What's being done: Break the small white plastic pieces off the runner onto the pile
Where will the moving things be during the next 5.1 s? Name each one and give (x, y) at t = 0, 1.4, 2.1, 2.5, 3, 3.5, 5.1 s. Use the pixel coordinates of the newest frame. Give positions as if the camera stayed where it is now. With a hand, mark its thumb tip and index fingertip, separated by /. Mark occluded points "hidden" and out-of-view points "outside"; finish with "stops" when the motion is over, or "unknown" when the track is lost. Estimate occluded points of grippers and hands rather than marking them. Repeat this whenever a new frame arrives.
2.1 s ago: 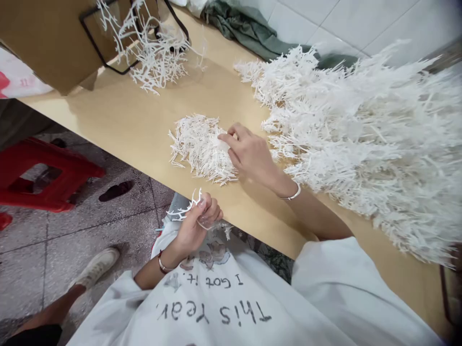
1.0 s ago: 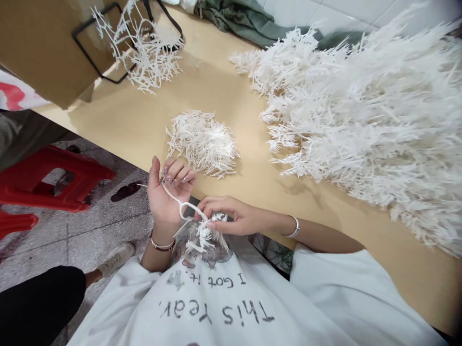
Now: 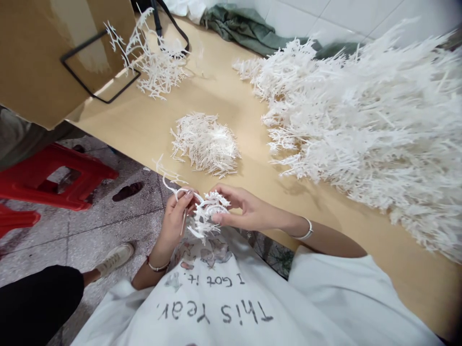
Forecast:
white plastic runner with sprigs: (202, 210) (203, 224) (205, 228) (207, 236) (210, 226) (200, 201) (192, 222)
left hand: (195, 191)/(198, 199) (201, 222)/(200, 236) (207, 220)/(205, 229) (211, 231)/(201, 233) (213, 219)/(202, 224) (206, 211)/(209, 200) unknown
right hand: (214, 219)/(210, 206) (210, 237)/(209, 211) (210, 214)/(217, 230) (206, 224)/(220, 233) (208, 210)/(216, 224) (208, 205)/(205, 210) (224, 198)/(235, 218)

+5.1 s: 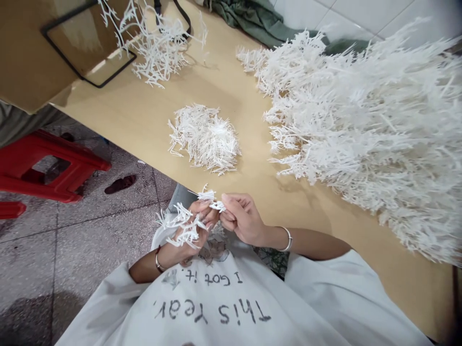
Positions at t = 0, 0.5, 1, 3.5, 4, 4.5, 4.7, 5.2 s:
white plastic runner with sprigs: (189, 221) (197, 245) (187, 225) (179, 231) (182, 225) (186, 218) (186, 216) (188, 219)
small white plastic sprig: hidden hidden hidden (220, 194) (228, 134) hidden hidden hidden
small white plastic sprig: hidden hidden hidden hidden hidden hidden (217, 203) (232, 217)
right hand: (224, 197)/(233, 218) (225, 234)/(240, 246) (219, 219)/(236, 232) (222, 194)/(231, 212) (216, 139)/(235, 147) (212, 204)/(231, 218) (215, 199)/(231, 218) (229, 207)/(237, 227)

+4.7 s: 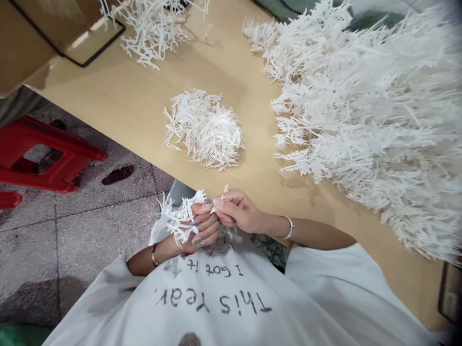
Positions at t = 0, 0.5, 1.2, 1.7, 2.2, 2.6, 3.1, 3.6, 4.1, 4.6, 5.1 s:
white plastic runner with sprigs: (183, 217) (186, 221) (190, 226) (191, 233) (183, 218) (194, 223) (198, 221) (187, 221) (183, 212) (173, 211) (185, 213)
small white plastic sprig: (218, 204) (234, 220) (235, 127) hidden hidden hidden hidden hidden hidden hidden hidden
small white plastic sprig: hidden hidden hidden hidden hidden hidden hidden (213, 205) (220, 207) (231, 202) (230, 129)
right hand: (216, 200)/(232, 219) (231, 210)/(238, 230) (231, 129)/(228, 123) (210, 221)/(202, 205) (208, 207)/(204, 207) (212, 202)/(217, 199) (214, 196)/(226, 208) (215, 202)/(228, 215) (222, 199)/(232, 214) (230, 191)/(245, 208) (230, 134)/(246, 145)

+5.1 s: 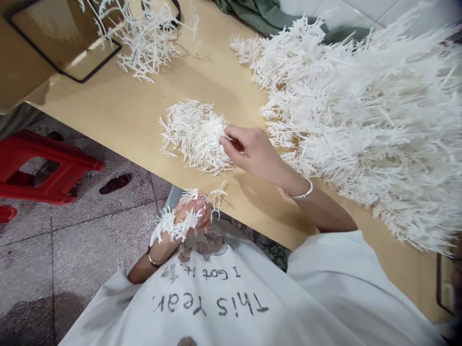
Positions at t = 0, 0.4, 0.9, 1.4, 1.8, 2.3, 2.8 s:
white plastic runner with sprigs: (183, 217) (184, 219) (195, 222) (203, 200) (203, 202) (172, 211) (177, 226)
small white plastic sprig: (222, 136) (216, 126) hidden hidden hidden hidden hidden
small white plastic sprig: hidden hidden hidden (209, 172) (213, 168) (214, 123) (215, 126)
left hand: (206, 197)/(199, 217) (207, 197)/(199, 219) (210, 198)/(203, 194) (209, 175)/(202, 166) (206, 173)/(206, 170) (172, 175)/(190, 189) (186, 193)/(200, 207)
right hand: (223, 140)/(237, 150) (213, 125)/(237, 142) (220, 141)/(211, 156) (213, 173)/(210, 186) (216, 167)/(213, 185) (215, 121)/(211, 119) (214, 130)/(212, 125)

